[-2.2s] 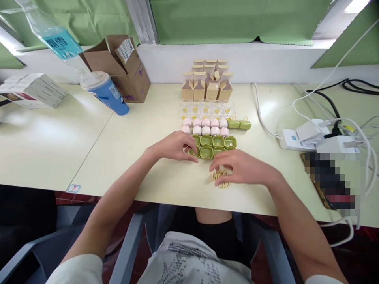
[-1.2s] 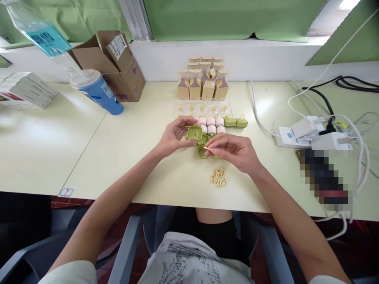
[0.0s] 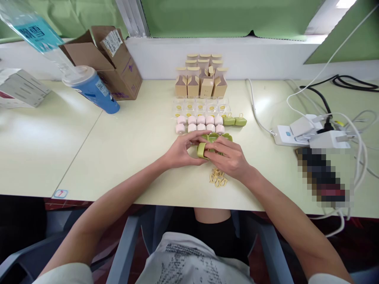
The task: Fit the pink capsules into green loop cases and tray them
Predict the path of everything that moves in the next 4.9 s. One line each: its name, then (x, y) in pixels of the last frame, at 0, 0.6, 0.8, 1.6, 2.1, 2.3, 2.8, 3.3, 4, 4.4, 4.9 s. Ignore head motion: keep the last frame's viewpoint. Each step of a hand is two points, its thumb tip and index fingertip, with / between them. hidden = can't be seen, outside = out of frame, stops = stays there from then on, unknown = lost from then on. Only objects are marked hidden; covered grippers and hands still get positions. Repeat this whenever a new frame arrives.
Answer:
green plastic case: (202, 150) (197, 142) (197, 142) (197, 145) (196, 140) (197, 141) (197, 140) (198, 141) (201, 144) (201, 143) (199, 139)
left hand: (206, 162)/(212, 132) (203, 152)/(205, 126) (204, 153)/(205, 128) (204, 156)/(209, 137) (203, 150)/(206, 131) (203, 152)/(206, 131) (204, 152)/(206, 130) (203, 154)/(206, 134) (205, 160)/(208, 137) (205, 159)/(209, 136) (202, 151)/(205, 130)
right hand: (206, 151)/(200, 158) (208, 151)/(200, 141) (204, 152)/(198, 142) (204, 154)/(198, 144) (204, 150)/(202, 137) (204, 150)/(201, 138) (204, 150)/(200, 139) (206, 146)/(203, 144) (208, 149)/(200, 150) (207, 148)/(198, 150) (208, 152)/(200, 140)

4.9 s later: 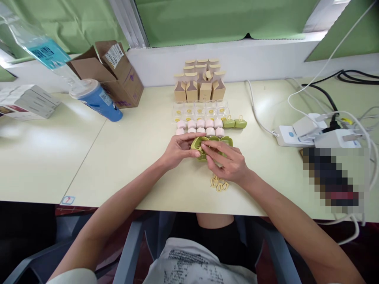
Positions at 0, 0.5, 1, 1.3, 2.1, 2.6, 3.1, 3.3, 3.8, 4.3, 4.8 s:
green plastic case: (197, 144) (199, 144) (209, 144) (211, 145) (266, 109) (250, 124) (252, 124) stops
green plastic case: hidden hidden hidden hidden (189, 144) (189, 144) (189, 144) (189, 144) (186, 150) (188, 141) (201, 151)
small yellow loop: hidden hidden (201, 144) (203, 146) (265, 102) (251, 118) (253, 118) stops
small yellow loop: hidden hidden hidden hidden hidden hidden hidden hidden hidden (210, 158) (214, 148)
left hand: (202, 156)/(204, 134) (201, 154)/(205, 134) (203, 145)/(202, 144) (202, 146)/(199, 150) (187, 132)/(187, 136) (187, 132)/(187, 136) (188, 133)/(187, 137) (188, 138)/(186, 140) (189, 160)/(188, 150) (192, 149)/(188, 147) (206, 156)/(207, 139)
right hand: (208, 156)/(198, 146) (205, 156)/(197, 140) (203, 152)/(205, 135) (204, 148)/(206, 140) (267, 107)/(266, 99) (255, 123)/(253, 118) (245, 126)/(243, 127) (217, 176)/(213, 174) (216, 180)/(215, 183) (209, 162)/(214, 159) (209, 149)/(208, 146)

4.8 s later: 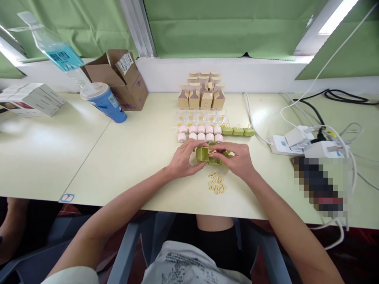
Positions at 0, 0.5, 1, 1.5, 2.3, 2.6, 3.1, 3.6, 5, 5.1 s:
green plastic case: (202, 154) (201, 156) (203, 159) (200, 152) (203, 155) (205, 150) (210, 146) (211, 151) (257, 123) (257, 126)
small yellow loop: (213, 152) (206, 157) hidden hidden hidden (200, 149) (203, 149) (203, 152) (251, 119) (252, 122)
left hand: (206, 160)/(207, 144) (205, 165)/(207, 144) (205, 166)/(209, 150) (206, 161)/(201, 145) (207, 159)/(201, 152) (201, 153)/(201, 145) (204, 151)/(202, 150) (203, 153)/(201, 155) (191, 136)/(189, 140) (193, 138)/(191, 142)
right hand: (209, 153)/(208, 150) (207, 155)/(205, 156) (206, 157)/(205, 160) (204, 162)/(198, 150) (207, 159)/(202, 155) (207, 155)/(205, 153) (205, 154)/(211, 150) (202, 161)/(206, 144) (246, 127)/(258, 116) (245, 130)/(256, 120)

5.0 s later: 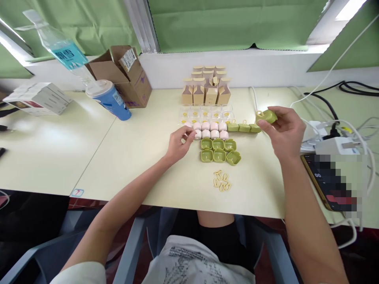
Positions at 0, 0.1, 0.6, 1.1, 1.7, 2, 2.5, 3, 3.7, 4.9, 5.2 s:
green plastic case: (266, 118) (266, 121) (241, 135) (234, 135) stops
green plastic case: (206, 156) (206, 156) (208, 155) (207, 156) (206, 156) (206, 155) (191, 158) (184, 157) (184, 154) (205, 133) (201, 139)
green plastic case: (206, 144) (206, 144) (207, 142) (207, 142) (207, 143) (207, 143) (193, 146) (188, 146) (185, 143) hidden hidden
green plastic case: (218, 144) (218, 144) (218, 144) (218, 144) (218, 144) (218, 143) (205, 144) (200, 144) (197, 143) hidden hidden
green plastic case: (230, 145) (230, 145) (230, 145) (230, 145) (230, 145) (229, 144) (217, 146) (211, 146) (209, 144) (209, 144) hidden
green plastic case: (220, 156) (220, 156) (220, 156) (220, 156) (220, 156) (219, 155) (205, 157) (199, 157) stops
green plastic case: (233, 158) (233, 158) (233, 158) (233, 158) (234, 157) (233, 157) (218, 159) (210, 159) stops
small yellow loop: (260, 114) (261, 117) (239, 130) (235, 130) stops
small yellow loop: hidden hidden hidden hidden hidden hidden hidden hidden hidden (225, 133) (214, 138)
left hand: (196, 132)/(194, 136) (198, 134)/(196, 138) (214, 162)/(217, 159) (209, 154)/(211, 154) (206, 150)/(208, 150) (206, 149)/(208, 149) (194, 149)/(197, 153) (187, 149)/(189, 150) (184, 146)/(187, 147) (207, 140)/(207, 133) (204, 146)/(206, 132)
right hand: (254, 122)/(267, 111) (253, 125)/(265, 115) (237, 137)/(239, 132) (232, 134)/(236, 135) (239, 155)/(241, 157) (235, 150)/(230, 148) (221, 154)/(214, 151) (211, 152)/(203, 150) (216, 159)/(218, 161) (223, 139)/(220, 130) (216, 142)/(211, 139)

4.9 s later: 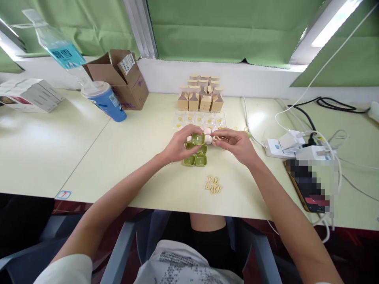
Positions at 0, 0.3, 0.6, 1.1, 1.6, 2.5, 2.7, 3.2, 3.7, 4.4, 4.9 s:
green plastic case: (198, 138) (194, 142) (200, 149) (200, 153) (201, 155) (206, 155) (204, 153) (201, 149) (203, 150) (208, 147) (212, 146)
small yellow loop: (216, 139) (205, 141) (203, 149) hidden hidden hidden hidden hidden hidden hidden (205, 149)
left hand: (200, 145)/(200, 138) (197, 150)/(199, 137) (203, 156)/(207, 143) (204, 160)/(212, 146) (205, 163)/(212, 146) (206, 165)/(212, 148) (206, 165)/(209, 145) (203, 161)/(203, 143) (205, 161)/(204, 143) (204, 153)/(198, 142) (206, 155)/(203, 148)
right hand: (214, 144)/(212, 136) (208, 147)/(204, 144) (207, 152)/(201, 154) (206, 156)/(197, 159) (206, 156)/(197, 159) (209, 154)/(202, 160) (207, 156)/(201, 155) (205, 160)/(202, 147) (205, 158)/(201, 147) (206, 155)/(206, 154) (206, 156)/(208, 140)

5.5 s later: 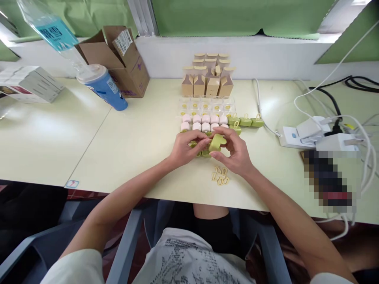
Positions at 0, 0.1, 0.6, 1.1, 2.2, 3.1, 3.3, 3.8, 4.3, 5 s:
green plastic case: (217, 143) (217, 144) (233, 131) (253, 132) (253, 129) stops
green plastic case: hidden hidden (187, 136) (187, 136) (188, 135) (203, 130) (210, 138) (214, 140) (213, 142) (212, 144)
small yellow loop: (209, 142) (209, 141) (235, 132) (253, 126) (254, 122) stops
small yellow loop: hidden hidden hidden hidden (226, 165) (222, 139) (222, 132) (215, 138) hidden hidden
left hand: (213, 140)/(208, 144) (212, 140)/(208, 144) (202, 129)/(201, 135) (196, 125)/(196, 131) (189, 139)/(188, 139) (204, 138)/(201, 127) (208, 145)/(212, 131) (209, 147)/(214, 131) (210, 149)/(217, 135) (212, 153)/(212, 132)
right hand: (210, 152)/(212, 134) (208, 151)/(211, 137) (225, 139)/(231, 128) (247, 134)/(253, 131) (227, 170)/(224, 166) (221, 142)/(221, 140) (224, 138)/(223, 137) (218, 143)/(211, 143) (214, 149)/(205, 149) (215, 145)/(211, 149)

